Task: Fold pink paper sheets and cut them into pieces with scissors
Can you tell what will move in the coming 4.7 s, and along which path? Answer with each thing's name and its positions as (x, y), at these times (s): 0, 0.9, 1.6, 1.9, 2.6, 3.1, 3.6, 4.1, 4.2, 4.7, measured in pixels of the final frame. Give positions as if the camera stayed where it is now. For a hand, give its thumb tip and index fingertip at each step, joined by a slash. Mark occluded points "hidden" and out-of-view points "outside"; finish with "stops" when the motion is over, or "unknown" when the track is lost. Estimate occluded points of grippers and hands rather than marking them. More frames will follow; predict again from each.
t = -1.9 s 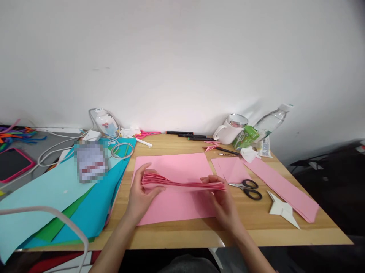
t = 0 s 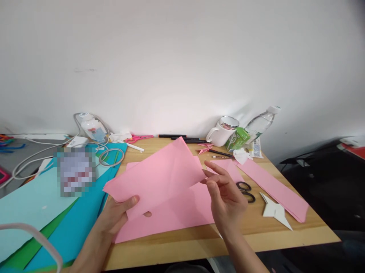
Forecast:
stack of pink paper sheets: (158, 179) (157, 176) (160, 182) (161, 184) (166, 198) (168, 203) (167, 202) (166, 202) stops
left hand: (140, 196)/(141, 190) (138, 195)/(135, 177) (139, 196)/(135, 181) (139, 198)/(135, 180) (139, 204)/(140, 192) (141, 201)/(143, 189) (141, 203)/(142, 191) (144, 204)/(144, 193) stops
right hand: (207, 180)/(207, 181) (203, 184)/(206, 182) (209, 172)/(208, 176) (215, 175)/(209, 183) (194, 173)/(195, 156) (194, 173)/(195, 180) (203, 167)/(203, 185) (205, 169)/(203, 171) stops

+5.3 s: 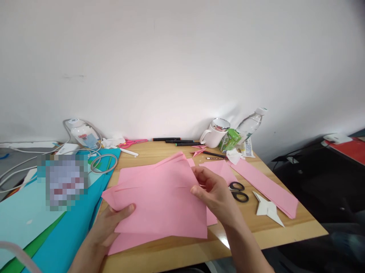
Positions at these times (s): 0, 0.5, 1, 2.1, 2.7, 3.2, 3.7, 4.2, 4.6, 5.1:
stack of pink paper sheets: (159, 199) (166, 201) (170, 196) (158, 190) stops
thin black pen: (214, 154) (214, 154) (214, 154) (207, 153) (205, 158) (172, 155) (133, 150) (140, 147) stops
left hand: (138, 206)/(136, 194) (142, 193)/(142, 184) (140, 199)/(134, 185) (134, 191)/(134, 181) (134, 191)/(135, 181) (133, 192)/(135, 182) (132, 194)/(135, 185) (133, 195)/(136, 186) (139, 195)/(135, 186) (133, 193)/(133, 183)
right hand: (188, 187)/(187, 176) (190, 195)/(191, 185) (193, 200)/(202, 186) (207, 154)/(208, 148) (204, 160)/(203, 154) unknown

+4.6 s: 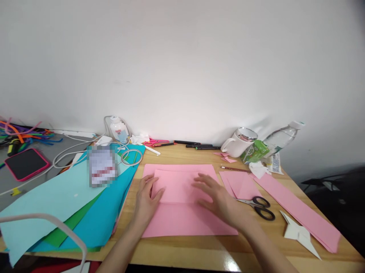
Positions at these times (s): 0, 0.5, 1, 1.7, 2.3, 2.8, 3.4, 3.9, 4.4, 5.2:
single pink paper sheet: (180, 187) (178, 184) (179, 182) (182, 186) (182, 186) (193, 188) (191, 193) (190, 191) (189, 198) (184, 192)
left hand: (162, 188)/(159, 179) (158, 184)/(157, 176) (171, 202)/(171, 189) (169, 200)/(177, 199) (167, 203)/(178, 198) (161, 194)/(157, 178) (171, 196)/(161, 176) (176, 215)/(173, 184) (177, 209)/(178, 195) (183, 170)/(185, 170)
right hand: (197, 196)/(192, 184) (197, 199)/(194, 190) (199, 196)/(197, 188) (203, 201)/(196, 197) (197, 204)/(191, 201) (210, 202)/(204, 200) (212, 203)/(204, 202) (210, 200)/(202, 194) (208, 204)/(205, 204) (201, 180)/(203, 183)

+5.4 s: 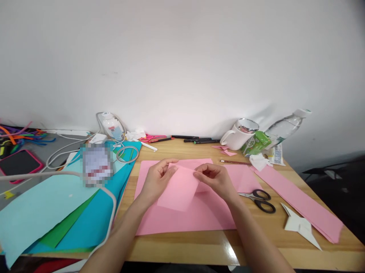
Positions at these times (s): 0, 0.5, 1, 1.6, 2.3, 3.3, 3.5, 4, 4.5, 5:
single pink paper sheet: (179, 187) (178, 188) (180, 190) (179, 189) (179, 186) (178, 189) (177, 190) (179, 178) (180, 176) (177, 184)
left hand: (177, 167)/(178, 164) (176, 167)/(177, 172) (176, 171)/(180, 173) (175, 171)/(179, 174) (172, 169)/(178, 169) (173, 168)/(172, 174) (173, 169)/(172, 175) (175, 168)/(174, 171) (173, 166)/(173, 169) (171, 165)/(171, 169)
right hand: (195, 174)/(197, 177) (194, 175)/(194, 172) (193, 177)/(194, 180) (193, 177)/(194, 181) (197, 176)/(197, 176) (189, 173)/(189, 183) (188, 175)/(187, 184) (188, 175)/(191, 187) (189, 177)/(192, 188) (187, 181)/(188, 193)

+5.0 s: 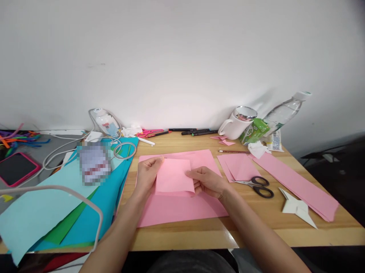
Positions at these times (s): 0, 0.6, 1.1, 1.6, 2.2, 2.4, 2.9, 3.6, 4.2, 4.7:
right hand: (184, 173)/(186, 184) (183, 180)/(186, 184) (182, 183)/(185, 185) (183, 183)/(187, 186) (185, 190)/(190, 189) (185, 186)/(190, 191) (186, 167)/(193, 183) (191, 162)/(202, 174) (181, 177)/(191, 151) (185, 172)/(183, 157)

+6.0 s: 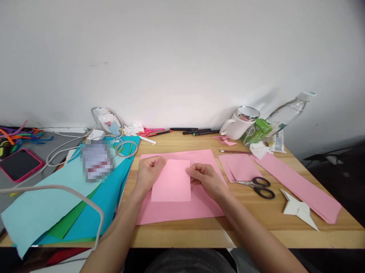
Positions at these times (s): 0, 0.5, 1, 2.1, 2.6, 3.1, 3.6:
single pink paper sheet: (172, 180) (167, 172) (172, 174) (171, 161) (167, 153) (165, 151) (171, 154)
black-handled scissors: (256, 186) (256, 186) (256, 186) (254, 186) (266, 190) (194, 214) (194, 186)
left hand: (166, 159)/(157, 172) (157, 154)/(153, 166) (165, 157)/(162, 166) (165, 155)/(167, 157) (161, 154)/(163, 153) (159, 153)/(161, 152) (157, 150)/(164, 146)
right hand: (187, 169)/(191, 177) (180, 174)/(186, 186) (188, 167)/(188, 172) (261, 180)/(248, 175) (270, 193)/(261, 182) (203, 214)/(182, 198) (184, 179)/(191, 164)

